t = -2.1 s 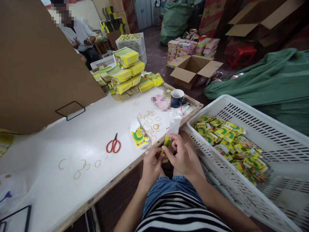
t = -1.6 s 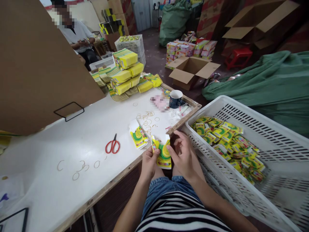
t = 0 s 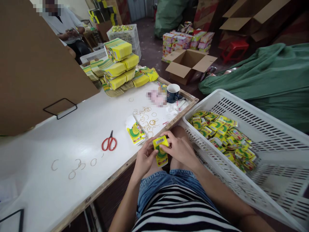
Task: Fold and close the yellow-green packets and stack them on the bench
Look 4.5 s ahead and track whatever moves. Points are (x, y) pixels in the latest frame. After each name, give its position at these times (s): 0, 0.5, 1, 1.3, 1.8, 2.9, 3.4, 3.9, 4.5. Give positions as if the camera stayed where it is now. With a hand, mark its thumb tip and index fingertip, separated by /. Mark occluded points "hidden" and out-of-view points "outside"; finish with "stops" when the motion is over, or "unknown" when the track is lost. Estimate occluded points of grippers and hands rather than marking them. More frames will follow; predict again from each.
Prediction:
yellow-green packet: (135, 132) (135, 132) (132, 131) (138, 131) (157, 143) (162, 149) (167, 156) (166, 149) (168, 149)
left hand: (160, 150)/(157, 138) (161, 147)/(157, 137) (133, 139)/(126, 133) (136, 139)/(135, 135) (157, 149)/(158, 145) (159, 148)/(151, 134) (164, 156)/(157, 139) (163, 150)/(162, 138) (165, 147)/(162, 135)
right hand: (162, 146)/(161, 137) (167, 140)/(162, 136) (185, 131)/(185, 129) (166, 138)/(163, 133) (161, 142)/(161, 131) (166, 141)/(166, 132) (168, 142)/(167, 142) (167, 145)/(164, 137) (169, 141)/(164, 135)

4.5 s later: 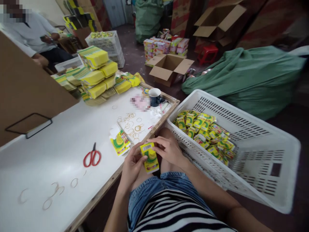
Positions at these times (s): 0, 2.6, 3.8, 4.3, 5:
yellow-green packet: (120, 142) (139, 142) (144, 157) (146, 162) (143, 160)
right hand: (153, 148)/(147, 143) (136, 150)/(143, 136) (143, 151)/(140, 145) (143, 152)/(143, 148) (142, 164)/(137, 151)

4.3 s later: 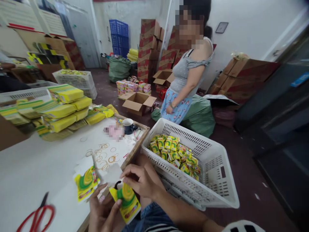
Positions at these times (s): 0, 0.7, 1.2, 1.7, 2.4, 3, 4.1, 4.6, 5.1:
yellow-green packet: (125, 199) (118, 203) (119, 206) (122, 209) (119, 214) (116, 217) (131, 182) hidden hidden
yellow-green packet: (87, 182) (87, 182) (87, 182) (87, 182) (87, 182) (87, 182) (87, 182) (85, 186) (85, 189)
left hand: (123, 198)/(108, 183) (113, 205)/(111, 188) (118, 207)/(115, 190) (118, 206)/(115, 187) (119, 202)/(115, 189) (113, 203)/(113, 194) (102, 196)/(100, 187) (79, 197)/(63, 197) (80, 199)/(77, 196)
right hand: (122, 181)/(121, 178) (121, 200)/(114, 185) (124, 194)/(117, 185) (122, 189)/(119, 186) (121, 193)/(115, 192) (119, 197)/(116, 197) (139, 169)/(135, 169) (152, 157)/(150, 158) (139, 169)/(135, 168)

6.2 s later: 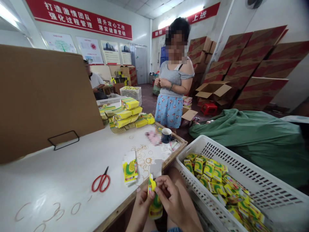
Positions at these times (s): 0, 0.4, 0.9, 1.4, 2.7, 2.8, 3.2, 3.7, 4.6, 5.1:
yellow-green packet: (154, 198) (153, 194) (158, 191) (162, 201) (158, 194) (158, 194) (155, 192) (163, 192) hidden hidden
yellow-green packet: (130, 169) (130, 169) (130, 169) (130, 169) (130, 169) (130, 169) (130, 169) (130, 169) (131, 169) (156, 178)
left hand: (155, 191)/(159, 184) (151, 188)/(152, 187) (154, 187)/(146, 174) (157, 196)/(154, 180) (157, 193)/(154, 176) (156, 193)/(154, 176) (154, 193)/(152, 177) (162, 188)/(158, 174) (130, 175)/(128, 174) (156, 189)/(158, 187)
right hand: (156, 188)/(155, 184) (157, 183)/(156, 184) (161, 180)/(160, 178) (163, 181)/(159, 182) (161, 187)/(158, 179) (161, 188)/(158, 179) (159, 188)/(155, 178) (163, 181)/(161, 175) (180, 171)/(177, 169) (159, 181)/(158, 167)

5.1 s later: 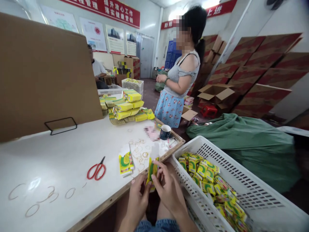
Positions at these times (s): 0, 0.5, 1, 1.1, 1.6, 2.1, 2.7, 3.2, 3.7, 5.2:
yellow-green packet: (153, 171) (152, 194) (149, 188) (150, 185) (155, 198) (157, 199) (152, 192) (152, 192) (191, 162) hidden
yellow-green packet: (126, 161) (126, 161) (126, 161) (126, 161) (126, 161) (126, 161) (126, 161) (126, 161) (126, 161) (151, 185)
left hand: (152, 182)/(153, 181) (151, 187)/(157, 179) (147, 179)/(150, 175) (149, 181)/(150, 175) (151, 192)/(150, 174) (152, 193)/(149, 170) (150, 191)/(151, 172) (150, 187)/(150, 172) (141, 169)/(137, 158) (149, 193)/(150, 197)
right hand: (155, 174)/(155, 161) (152, 180)/(153, 174) (154, 176)/(152, 178) (155, 176)/(154, 180) (158, 177)/(155, 175) (160, 176)/(157, 169) (155, 183)/(153, 174) (155, 178)/(153, 173) (186, 164)/(187, 161) (151, 178)/(152, 169)

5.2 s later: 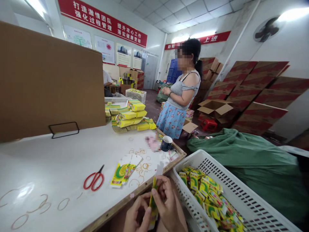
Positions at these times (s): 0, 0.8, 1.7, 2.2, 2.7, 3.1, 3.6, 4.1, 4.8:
yellow-green packet: (154, 198) (151, 202) (152, 212) (149, 209) (149, 206) (156, 208) (213, 186) hidden hidden
yellow-green packet: (121, 173) (121, 173) (121, 173) (121, 173) (121, 173) (121, 173) (127, 169) (128, 170) (155, 205)
left hand: (152, 208)/(152, 213) (147, 199)/(144, 185) (149, 210)/(150, 190) (148, 209)/(150, 189) (149, 206)/(149, 187) (155, 205)/(155, 188) (127, 173)/(121, 166) (124, 170)/(123, 168) (154, 190)/(157, 188)
right hand: (154, 191)/(155, 180) (155, 191)/(153, 196) (158, 195)/(153, 192) (153, 202)/(151, 191) (153, 200)/(151, 188) (159, 193)/(156, 190) (188, 183)/(189, 181) (169, 185)/(166, 183) (154, 196)/(154, 186)

